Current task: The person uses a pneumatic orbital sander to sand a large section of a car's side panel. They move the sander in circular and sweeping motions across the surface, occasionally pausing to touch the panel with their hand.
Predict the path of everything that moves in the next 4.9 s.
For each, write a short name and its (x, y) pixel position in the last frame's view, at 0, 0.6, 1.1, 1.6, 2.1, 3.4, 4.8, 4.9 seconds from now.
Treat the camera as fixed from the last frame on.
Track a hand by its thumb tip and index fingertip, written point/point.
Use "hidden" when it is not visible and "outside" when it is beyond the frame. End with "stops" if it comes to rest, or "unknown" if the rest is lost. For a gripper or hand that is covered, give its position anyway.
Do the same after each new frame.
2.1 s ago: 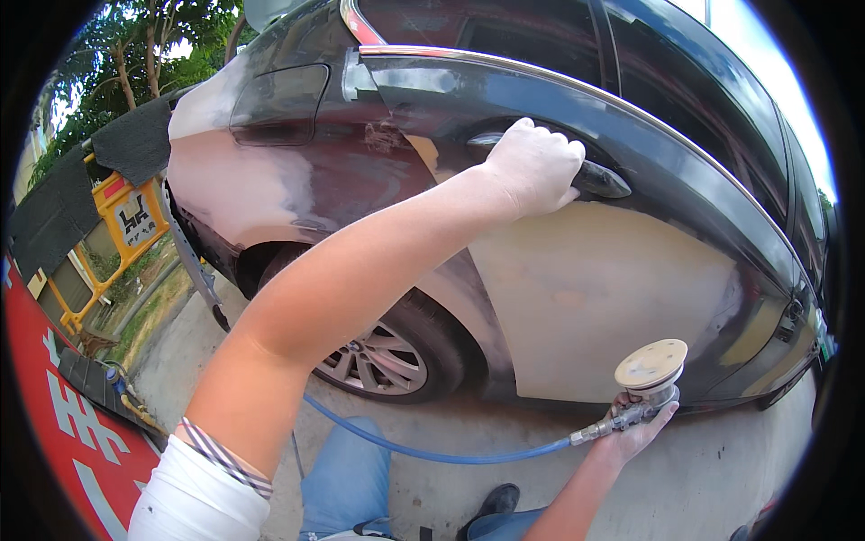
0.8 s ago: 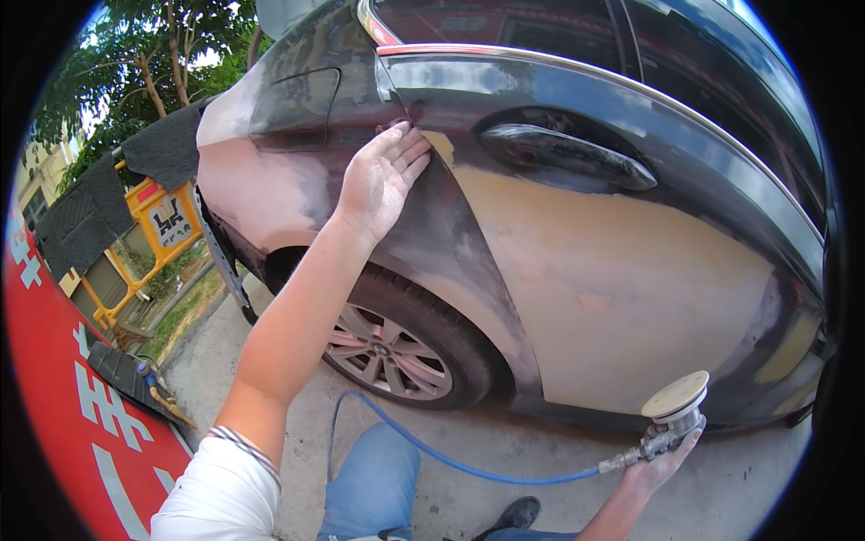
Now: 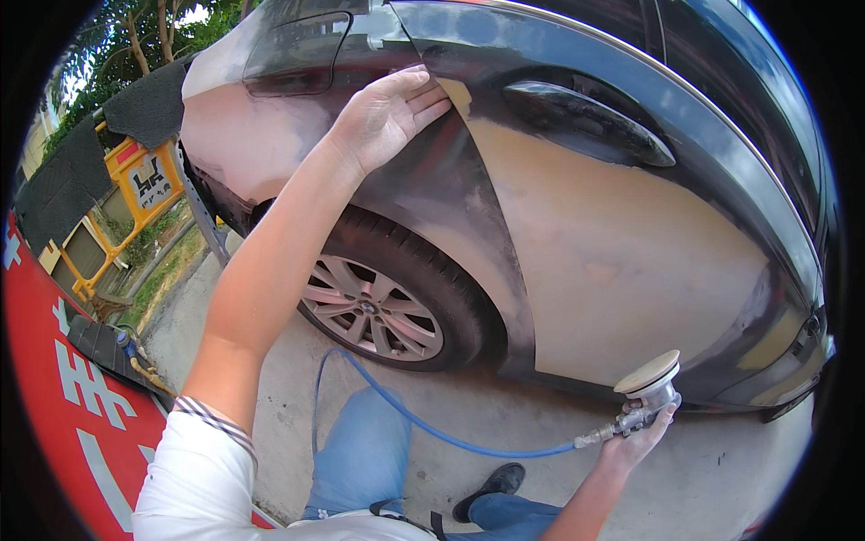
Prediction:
pneumatic orbital sander with blue hose: (649, 390) (627, 383) (600, 362) (560, 356) (547, 319) (546, 359) (539, 291) (540, 313)
black rear car door with filler patch: (629, 223) (622, 218) (617, 210) (606, 202) (599, 193) (579, 184) (608, 191) (610, 192)
left hand: (420, 69)/(436, 65) (459, 66)/(457, 78) (477, 83)/(452, 103) (478, 77)/(448, 102) (475, 76)/(448, 102) (453, 61)/(452, 89) (437, 67)/(428, 86) (430, 65)/(425, 81)
right hand: (676, 406)/(663, 393) (653, 397)/(647, 386) (582, 377)/(633, 362) (545, 365)/(576, 361) (530, 324)/(560, 321) (536, 359)/(560, 364) (510, 297)/(548, 299) (515, 321)/(549, 324)

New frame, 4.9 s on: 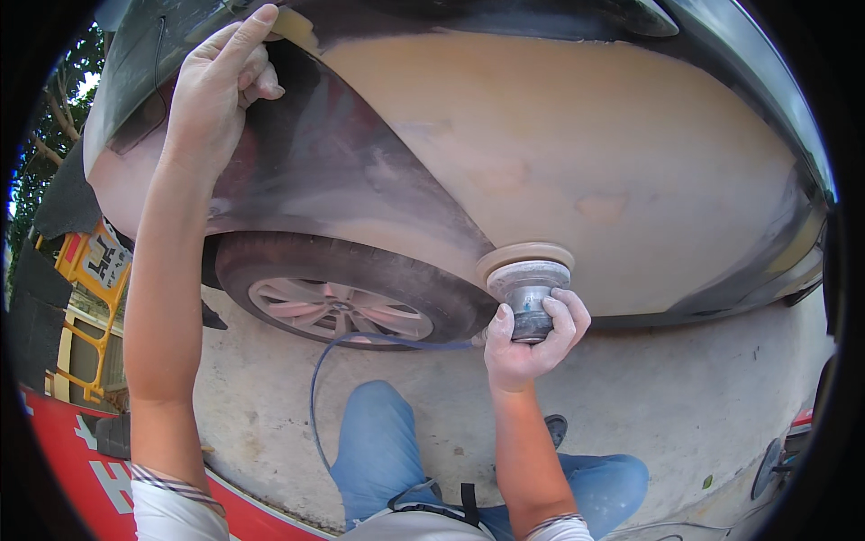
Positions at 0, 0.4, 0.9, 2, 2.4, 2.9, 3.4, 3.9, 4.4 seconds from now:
pneumatic orbital sander with blue hose: (528, 287) (538, 309) (548, 322) (527, 283) (483, 236) (448, 176) (509, 238) (553, 301) (563, 321)
black rear car door with filler patch: (595, 97) (595, 91) (572, 93) (578, 93) (567, 106) (557, 93) (537, 107) (547, 104) (555, 94)
left hand: (252, 18)/(261, 40) (252, 15)/(264, 40) (239, 15)/(259, 36) (274, 15)/(284, 44) outside/(313, 40) outside/(305, 42) outside/(316, 34) outside/(307, 31) outside/(282, 46)
right hand: (498, 304)/(544, 300) (514, 321)/(551, 322) (542, 334)/(565, 330) (506, 303)/(554, 295) (468, 247)/(517, 230) (432, 164)/(480, 134) (498, 248)/(533, 232) (543, 311)/(571, 305) (558, 326)/(579, 322)

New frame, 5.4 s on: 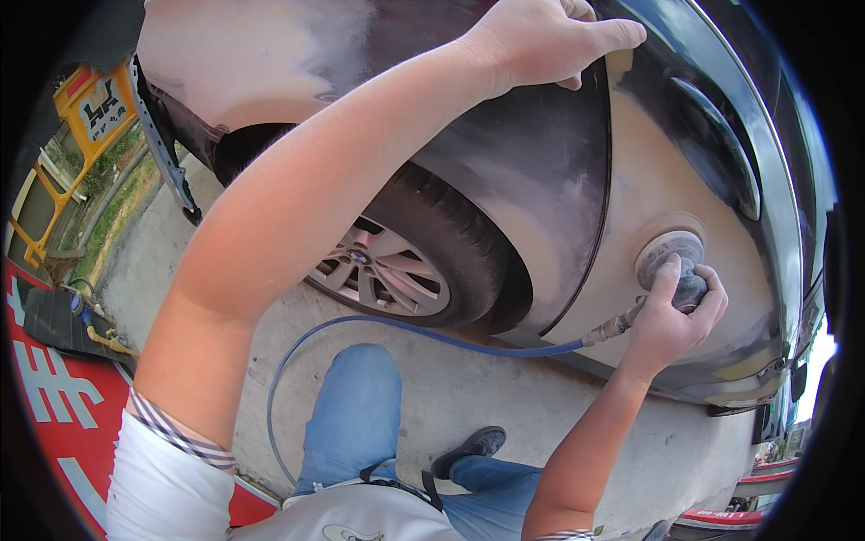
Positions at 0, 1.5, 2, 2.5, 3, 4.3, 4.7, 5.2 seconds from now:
pneumatic orbital sander with blue hose: (673, 266) (614, 304) (613, 297) (578, 340) (621, 300) (619, 294) (624, 302) (603, 287)
black rear car door with filler patch: (719, 237) (716, 237) (708, 238) (689, 213) (677, 213) (715, 225) stops
left hand: (644, 28)/(594, 61) (641, 42)/(589, 60) (634, 19)/(590, 51) outside/(563, 26) outside/(538, 30) (624, 345)/(620, 275) (621, 349)/(621, 278) (600, 345)/(595, 274)
right hand: (672, 258)/(694, 266) (608, 310)/(626, 311) (601, 299)/(620, 301) (566, 336)/(584, 343) (586, 306)/(620, 306) (625, 345)/(617, 307) (625, 344)/(619, 314) (605, 341)/(593, 316)

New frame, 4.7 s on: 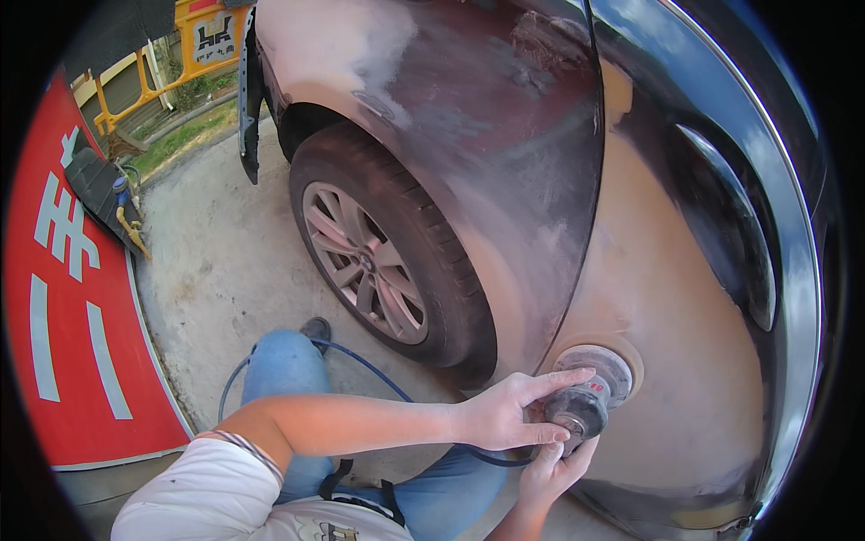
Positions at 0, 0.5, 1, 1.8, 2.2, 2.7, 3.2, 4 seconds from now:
pneumatic orbital sander with blue hose: (585, 392) (568, 367) (547, 380) (581, 327) (582, 273) (569, 262) (572, 201) (560, 221)
left hand: (561, 441)/(592, 365) (539, 427)/(564, 351) (524, 428)/(555, 364) (560, 380)/(572, 305) (572, 311)/(565, 248) (580, 270)/(565, 212) (559, 219)/(552, 172) (561, 226)/(554, 179)
right hand: (565, 435)/(579, 406) (542, 422)/(548, 397) (521, 427)/(517, 398) (547, 398)/(539, 365) (548, 344)/(534, 318) (546, 307)/(527, 287) (541, 275)/(526, 259) (538, 275)/(522, 260)

